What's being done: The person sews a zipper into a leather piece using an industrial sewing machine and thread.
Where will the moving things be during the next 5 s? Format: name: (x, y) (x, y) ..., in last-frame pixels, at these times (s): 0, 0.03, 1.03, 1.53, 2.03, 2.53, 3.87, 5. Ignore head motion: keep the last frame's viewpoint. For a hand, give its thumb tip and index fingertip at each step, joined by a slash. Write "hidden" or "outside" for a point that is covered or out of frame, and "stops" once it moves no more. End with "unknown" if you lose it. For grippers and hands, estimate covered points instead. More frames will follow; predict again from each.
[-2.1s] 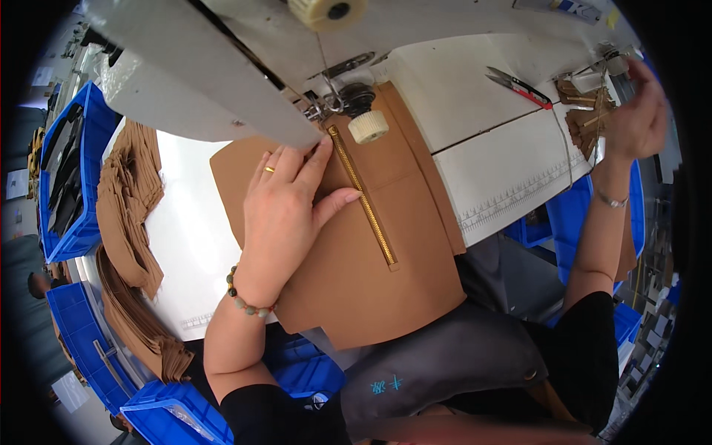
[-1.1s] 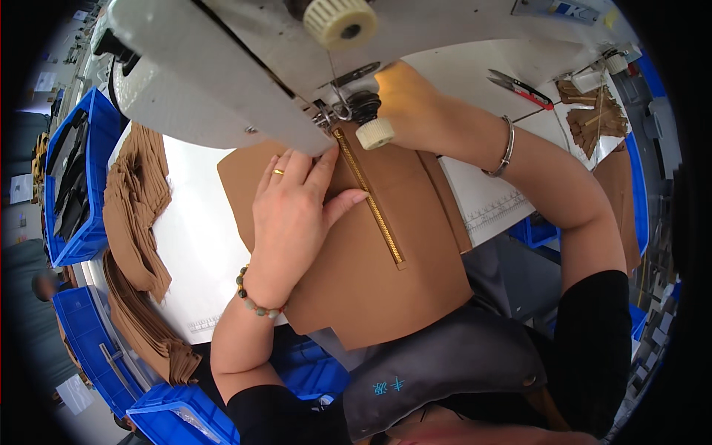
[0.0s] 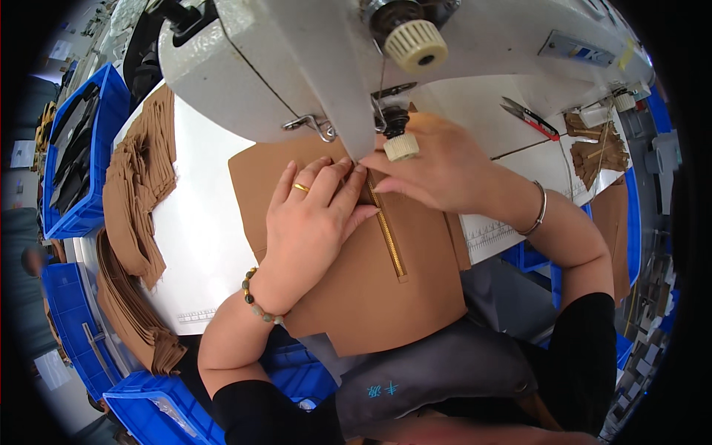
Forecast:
brown leather panel with gold zipper: (369, 228) (370, 228) (368, 225) (369, 221) (367, 219) (366, 219) (361, 215) (358, 214)
left hand: (369, 214)/(358, 167) (369, 215)/(359, 168) (367, 207)/(355, 164) (366, 204)/(352, 161) (362, 203)/(351, 158) (366, 207)/(349, 152) (373, 300)/(387, 265) (389, 294)/(391, 262)
right hand: (381, 184)/(379, 158) (378, 193)/(375, 168) (380, 176)/(375, 147) (378, 175)/(377, 148) (375, 174)/(387, 150) (367, 163)/(389, 139) (429, 291)/(407, 281) (411, 292)/(405, 267)

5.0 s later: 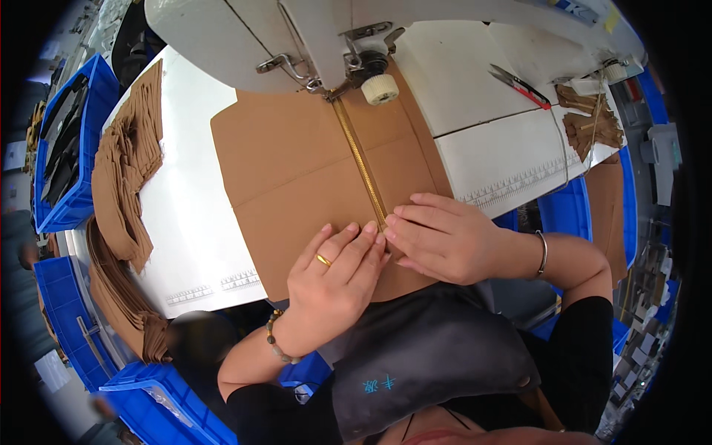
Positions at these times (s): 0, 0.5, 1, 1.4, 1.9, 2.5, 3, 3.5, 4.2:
brown leather panel with gold zipper: (345, 180) (348, 175) (352, 171) (351, 171) (342, 156) (338, 142) (329, 132) (326, 128) (303, 122)
left hand: (379, 265)/(380, 229) (379, 240)/(347, 164) (377, 246)/(350, 166) (380, 237)/(351, 160) (360, 195)/(334, 124) (353, 184)/(326, 126) (361, 207)/(347, 155) (358, 196)/(345, 143) (360, 193)/(344, 142)
right hand: (403, 261)/(395, 234) (386, 218)/(365, 173) (389, 222)/(362, 165) (393, 224)/(368, 165) (376, 184)/(357, 132) (377, 182)/(359, 139) (381, 194)/(365, 153) (376, 183)/(358, 137) (376, 173)/(359, 133)

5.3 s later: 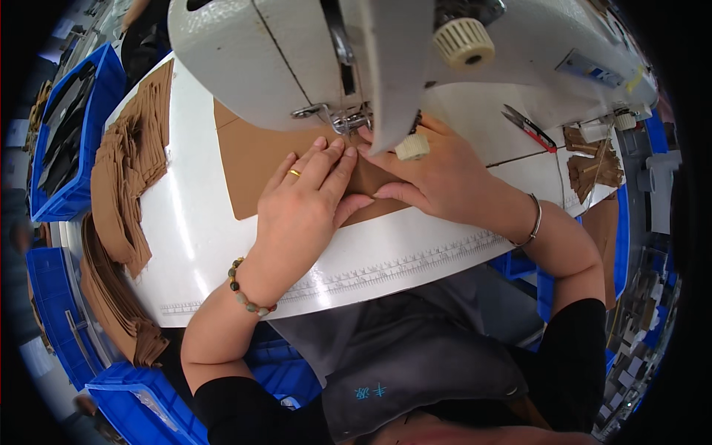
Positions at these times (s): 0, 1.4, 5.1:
brown leather panel with gold zipper: (303, 142) (299, 136) (434, 129)
left hand: (361, 199)/(347, 157) (358, 181)/(342, 141) (347, 190)/(348, 160)
right hand: (381, 193)/(375, 158) (383, 172)/(378, 139) (634, 99)/(639, 90)

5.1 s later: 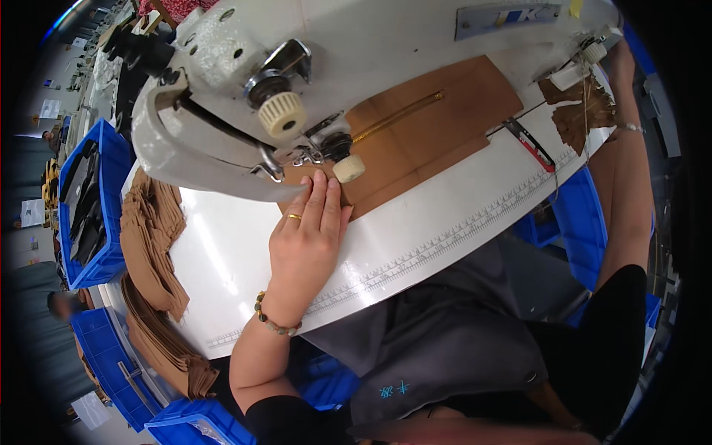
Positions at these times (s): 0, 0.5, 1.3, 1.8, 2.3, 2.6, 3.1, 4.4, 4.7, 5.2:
brown leather panel with gold zipper: (406, 128) (403, 128) (438, 111) (422, 131) (419, 106) (423, 105) (415, 136) (366, 152) (362, 155) (358, 155)
left hand: (341, 206)/(333, 181) (319, 210)/(328, 178) (390, 167)/(394, 133) (354, 199)/(363, 162) (315, 213)/(327, 177) (306, 195)/(323, 173) (340, 226)/(333, 180) (346, 192)/(329, 158) (349, 190)/(331, 156) (353, 188)/(331, 155)

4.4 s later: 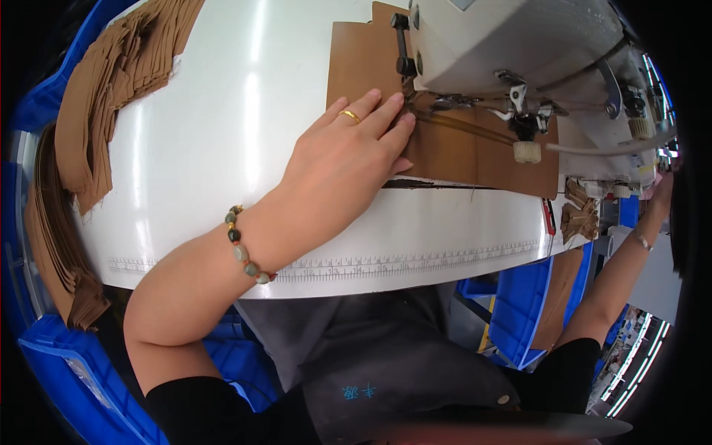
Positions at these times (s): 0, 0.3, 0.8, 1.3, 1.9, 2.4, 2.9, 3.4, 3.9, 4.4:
brown leather panel with gold zipper: (451, 136) (447, 135) (444, 133) (441, 135) (447, 134) (475, 128) (468, 133) (485, 122) stops
sewing machine handwheel: (665, 167) (661, 176) (664, 166) (662, 173) (660, 173) (642, 192) hidden hidden hidden hidden
left hand: (398, 157)/(407, 115) (404, 157)/(409, 114) (412, 158)/(410, 114) (410, 156)/(409, 113) (406, 164)/(407, 126) (391, 161)/(398, 126) (387, 162)/(394, 126) (383, 161)/(392, 123) (386, 152)/(391, 117) (387, 149)/(392, 118)

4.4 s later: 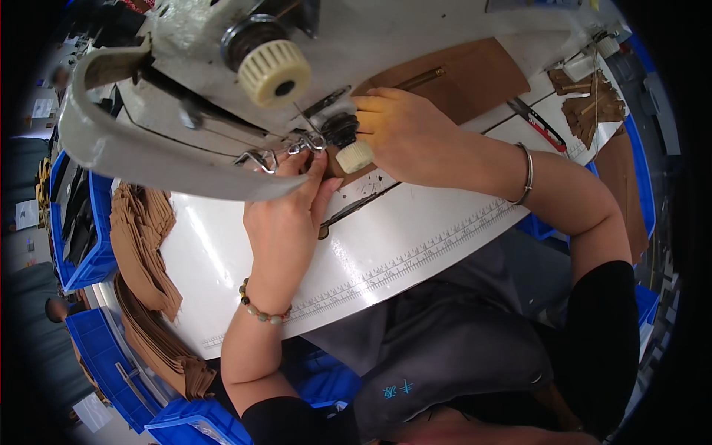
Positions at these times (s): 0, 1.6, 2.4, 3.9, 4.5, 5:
brown leather panel with gold zipper: (406, 83) (398, 217) (394, 203) (392, 194) stops
left hand: (335, 181)/(321, 155) (367, 220)/(332, 166) outside outside/(243, 428) (378, 289)/(379, 277) (377, 292)/(382, 281)
right hand: (365, 145)/(342, 134) (382, 206)/(354, 149) (374, 213)/(347, 159) (423, 294)/(395, 266) (435, 287)/(408, 263) (439, 285)/(407, 264)

